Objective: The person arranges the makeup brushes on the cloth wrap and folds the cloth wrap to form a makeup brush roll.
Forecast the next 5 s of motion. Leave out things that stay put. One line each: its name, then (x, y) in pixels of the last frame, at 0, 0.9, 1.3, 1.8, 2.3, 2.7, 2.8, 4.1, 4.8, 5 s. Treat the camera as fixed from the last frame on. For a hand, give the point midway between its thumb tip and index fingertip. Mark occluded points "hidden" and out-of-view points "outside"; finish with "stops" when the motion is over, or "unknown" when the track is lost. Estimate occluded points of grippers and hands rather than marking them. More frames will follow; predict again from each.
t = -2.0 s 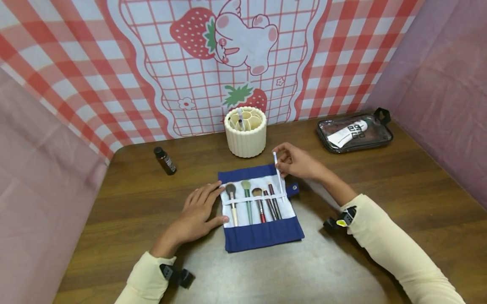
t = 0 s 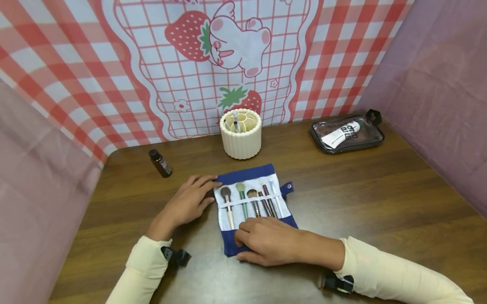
blue cloth brush wrap: (253, 209) (260, 203) (260, 203) (259, 200) (259, 199) (259, 199) (259, 197) (257, 192) stops
left hand: (218, 191) (231, 239) (236, 235) (232, 221) (234, 217) (236, 224) (236, 223) (236, 210) stops
right hand: (239, 251) (296, 210) (298, 226) (297, 214) (292, 216) (289, 218) (289, 217) (286, 207) stops

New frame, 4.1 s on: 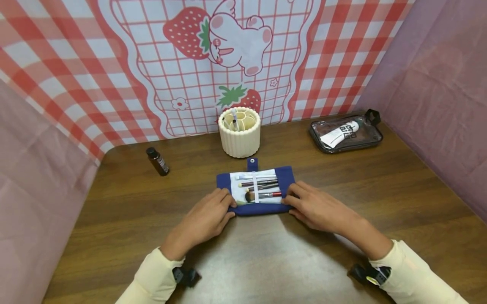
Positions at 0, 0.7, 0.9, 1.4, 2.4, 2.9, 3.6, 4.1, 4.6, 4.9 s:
left hand: (235, 210) (233, 207) (233, 207) (235, 206) (236, 199) stops
right hand: (285, 207) (285, 206) (285, 203) (283, 199) (279, 198) (278, 191) (278, 188) (272, 186) (257, 186) (251, 189)

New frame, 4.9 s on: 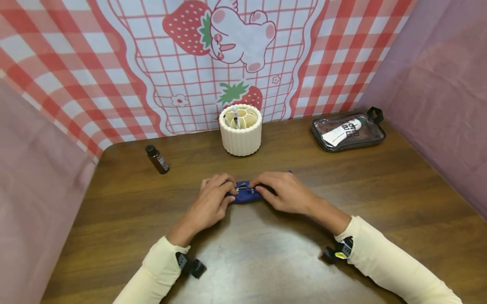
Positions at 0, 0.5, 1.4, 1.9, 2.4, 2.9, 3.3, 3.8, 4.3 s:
right hand: (253, 188) (254, 196) (257, 197) (256, 193) (254, 193) (254, 199) stops

